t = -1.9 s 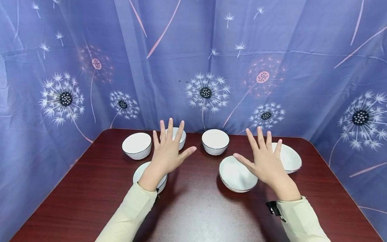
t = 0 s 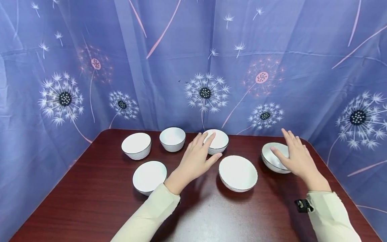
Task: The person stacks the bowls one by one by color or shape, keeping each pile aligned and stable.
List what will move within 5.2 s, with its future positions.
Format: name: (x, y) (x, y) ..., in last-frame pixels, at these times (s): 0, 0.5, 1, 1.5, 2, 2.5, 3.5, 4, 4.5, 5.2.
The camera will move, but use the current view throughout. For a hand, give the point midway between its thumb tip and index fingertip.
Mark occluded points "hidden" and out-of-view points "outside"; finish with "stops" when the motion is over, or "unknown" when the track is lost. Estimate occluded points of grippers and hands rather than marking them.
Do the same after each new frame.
left hand: (220, 144) (223, 150) (225, 155) (225, 161) (225, 164) (224, 167) (225, 168) (225, 168) (224, 168) (221, 170)
right hand: (280, 138) (289, 142) (293, 145) (297, 149) (298, 154) (298, 156) (296, 155) stops

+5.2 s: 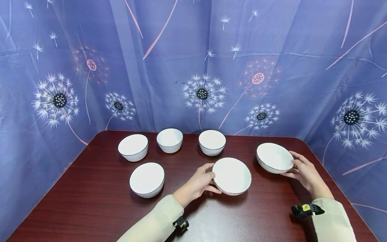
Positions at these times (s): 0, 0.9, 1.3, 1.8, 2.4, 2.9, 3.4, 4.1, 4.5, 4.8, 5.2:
wide white bowl: (232, 177) (231, 182) (230, 182) (230, 182) (230, 182) (230, 182) stops
wide white bowl: (275, 158) (275, 159) (275, 159) (276, 158) (273, 155) (270, 152) (263, 150) (254, 152) (247, 158) (242, 162) (237, 167)
right hand: (289, 155) (290, 155) (290, 155) (291, 155) (289, 152) (286, 149) (278, 147) (269, 146) (262, 151) (257, 154) (251, 157)

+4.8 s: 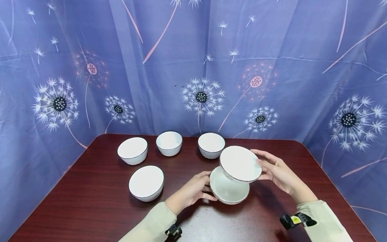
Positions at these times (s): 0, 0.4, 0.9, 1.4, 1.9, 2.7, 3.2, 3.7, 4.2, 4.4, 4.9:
wide white bowl: (241, 165) (236, 170) (232, 174) (230, 178) (229, 179) stops
left hand: (216, 177) (216, 177) (216, 178) (216, 178) (215, 178) (216, 177) (216, 178) (212, 177) (203, 168) (198, 163) (175, 154)
right hand: (256, 156) (250, 159) (246, 162) (245, 165) (245, 167) (246, 170) (247, 171) (248, 164) (244, 152) (241, 148) (226, 134)

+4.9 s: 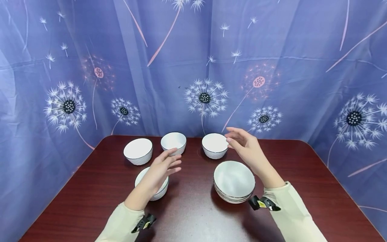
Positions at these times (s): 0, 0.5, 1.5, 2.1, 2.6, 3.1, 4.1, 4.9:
left hand: (179, 153) (156, 151) (137, 159) (138, 166) (142, 174) (144, 176) stops
right hand: (229, 134) (210, 121) (183, 119) (187, 135) (187, 142) (187, 142) (186, 141) (186, 136)

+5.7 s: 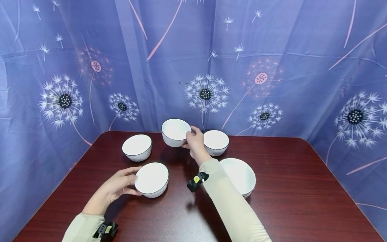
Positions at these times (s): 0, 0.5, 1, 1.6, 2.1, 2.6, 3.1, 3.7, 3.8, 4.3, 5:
small white bowl with dark rim: (176, 133) (176, 133) (174, 137) (175, 143) (178, 149) (179, 154) (180, 159) (183, 168) (183, 168) (185, 175) (187, 178)
right hand: (191, 130) (192, 130) (190, 133) (193, 139) (195, 146) (196, 154) (198, 159) (200, 167) (200, 168) (202, 174) (204, 177)

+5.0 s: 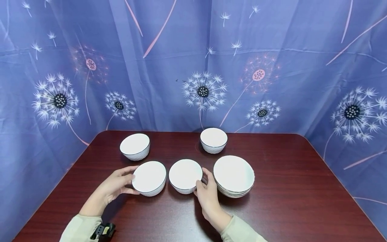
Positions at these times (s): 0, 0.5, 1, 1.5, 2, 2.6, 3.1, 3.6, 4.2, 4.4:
small white bowl with dark rim: (149, 178) (149, 178) (148, 170) (158, 161) (170, 160) (179, 162) (184, 167) (186, 171) stops
left hand: (140, 172) (140, 172) (138, 166) (148, 156) (160, 154) (168, 155) (173, 159) (176, 162) (175, 164) (174, 165)
right hand: (203, 175) (202, 174) (202, 173) (202, 173) (203, 173) (203, 172) (205, 168) (207, 168) (204, 168) (204, 167)

